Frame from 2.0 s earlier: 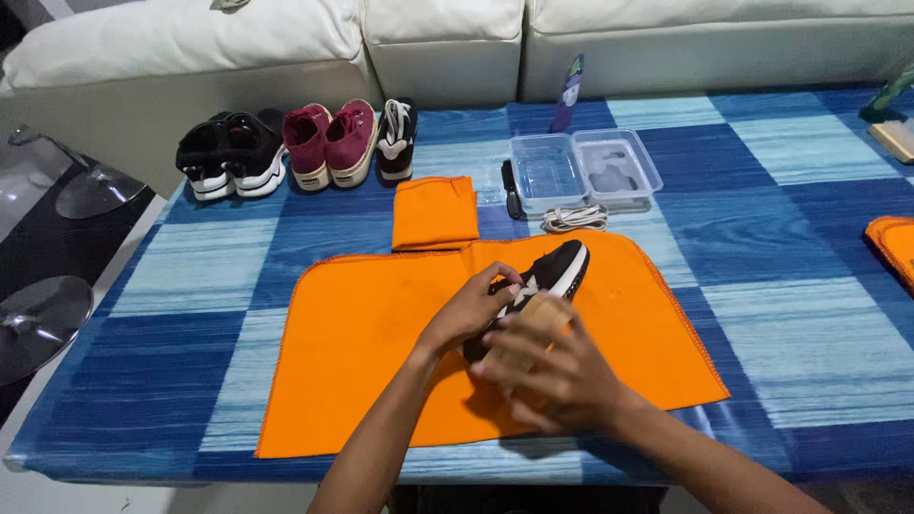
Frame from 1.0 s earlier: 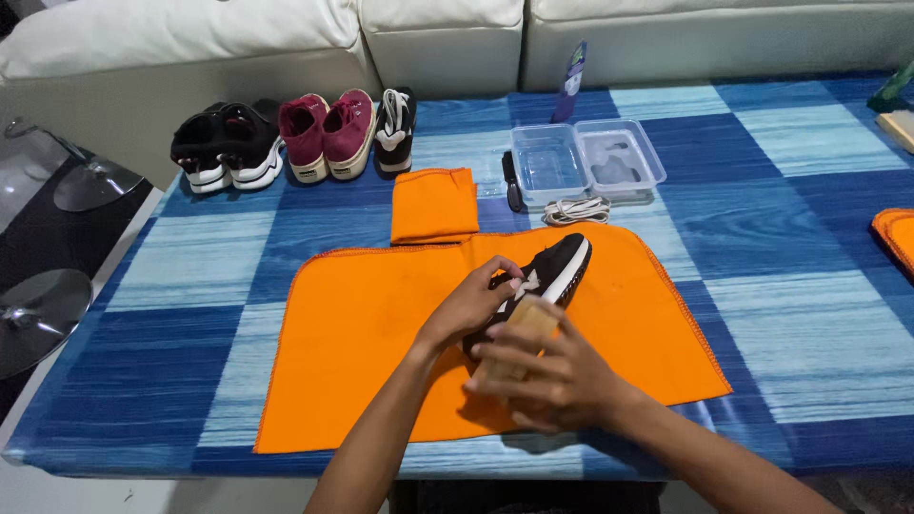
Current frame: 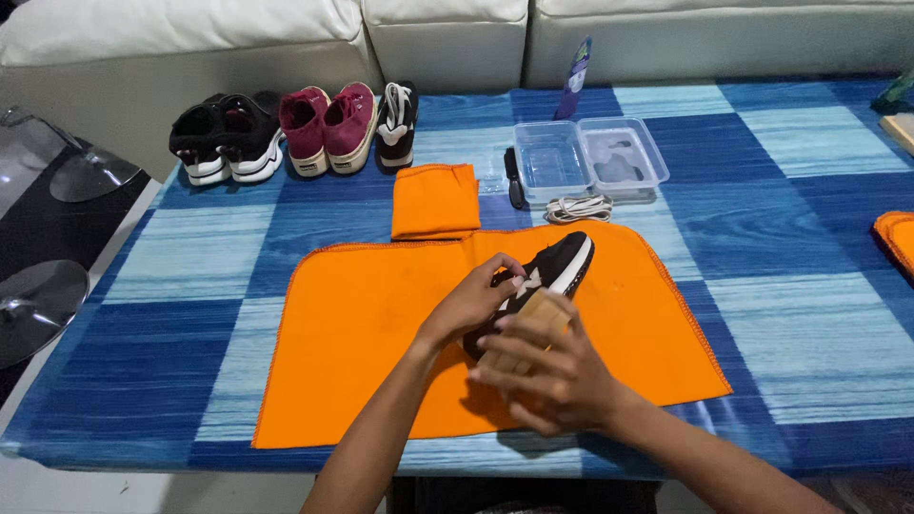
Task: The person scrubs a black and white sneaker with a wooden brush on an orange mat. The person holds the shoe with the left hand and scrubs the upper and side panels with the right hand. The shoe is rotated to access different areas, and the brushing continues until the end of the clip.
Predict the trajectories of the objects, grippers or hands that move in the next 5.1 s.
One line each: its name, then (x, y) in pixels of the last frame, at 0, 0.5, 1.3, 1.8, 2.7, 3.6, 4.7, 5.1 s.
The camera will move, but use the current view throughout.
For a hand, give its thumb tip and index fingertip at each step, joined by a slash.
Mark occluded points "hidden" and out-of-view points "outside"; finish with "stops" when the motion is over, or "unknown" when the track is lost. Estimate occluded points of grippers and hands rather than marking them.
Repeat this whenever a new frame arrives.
wooden scrub brush: (526, 337) (560, 287) (540, 307) (533, 318) (559, 296) (575, 275) (579, 273) (532, 315)
right hand: (504, 393)/(469, 378) (537, 333)/(514, 311) (526, 359)/(499, 344) (527, 378)/(499, 364) (539, 351)/(514, 321) (551, 321)/(529, 294) (553, 317)/(531, 286) (523, 378)/(494, 355)

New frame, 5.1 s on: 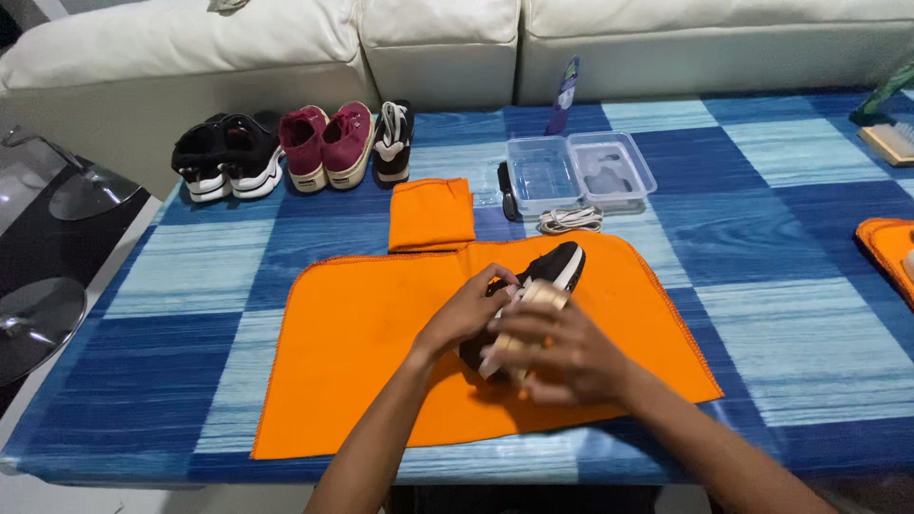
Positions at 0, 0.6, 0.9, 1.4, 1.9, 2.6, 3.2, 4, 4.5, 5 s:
wooden scrub brush: (526, 323) (528, 320) (536, 317) (548, 303) (572, 276) (547, 306) (547, 301) (586, 262) (582, 268) (570, 278)
right hand: (518, 385)/(489, 362) (516, 383)/(487, 363) (521, 376)/(494, 351) (531, 357)/(506, 326) (548, 317)/(526, 291) (532, 361)/(511, 341) (532, 357)/(511, 327) (573, 282)/(554, 253) (555, 302)/(536, 277) (545, 319)/(526, 296)

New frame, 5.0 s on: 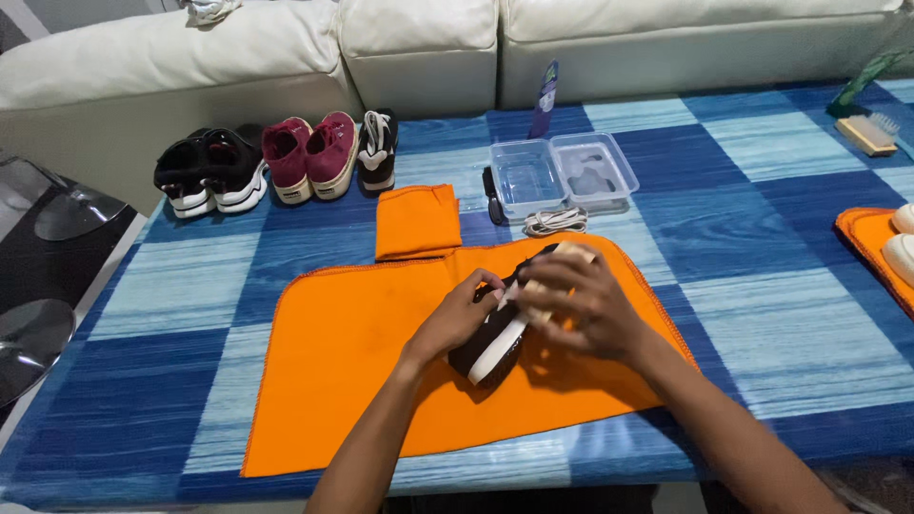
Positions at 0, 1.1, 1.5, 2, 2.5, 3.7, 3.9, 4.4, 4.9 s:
black and white sneaker: (504, 317) (496, 324) (483, 327) (486, 325) (488, 328) stops
wooden scrub brush: (556, 280) (603, 254) (557, 292) (561, 282) (557, 289) (559, 295) (574, 275) (572, 275) (566, 279)
left hand: (500, 297)/(503, 288) (496, 347)/(491, 293) (485, 344)/(485, 295) (485, 334)/(483, 295) (491, 339)/(491, 297) stops
right hand: (532, 321)/(513, 299) (597, 249)/(578, 229) (547, 303)/(529, 274) (556, 283)/(533, 260) (550, 288)/(530, 267) (554, 302)/(531, 279) (570, 265)/(545, 257) (570, 269)/(545, 257) (562, 280)/(539, 262)

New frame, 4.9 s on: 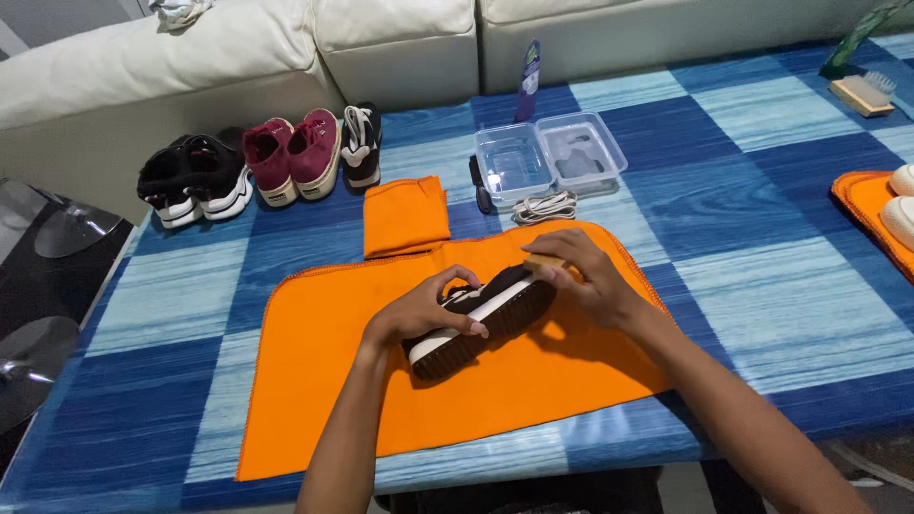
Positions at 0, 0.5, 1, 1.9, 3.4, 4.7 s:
black and white sneaker: (480, 320) (478, 321) (480, 319) (489, 317) (489, 323) (400, 245)
wooden scrub brush: (550, 264) (544, 269) (556, 266) (574, 266) (544, 276) (605, 233)
left hand: (480, 334)/(477, 290) (483, 336)/(478, 290) (488, 347)/(479, 293) (497, 351)/(484, 294) (517, 340)/(499, 286) (398, 263)/(371, 233)
right hand: (545, 266)/(523, 249) (538, 280)/(517, 256) (548, 265)/(526, 248) (567, 279)/(548, 244) (534, 306)/(511, 275) (615, 216)/(591, 202)

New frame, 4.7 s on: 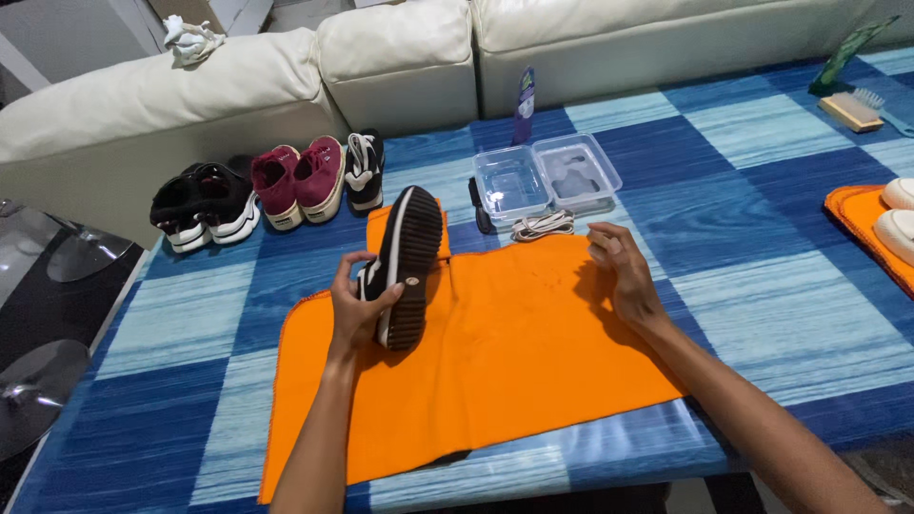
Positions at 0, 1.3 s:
black and white sneaker: (404, 267) (386, 259)
left hand: (402, 284)/(376, 256) (373, 268)/(356, 250)

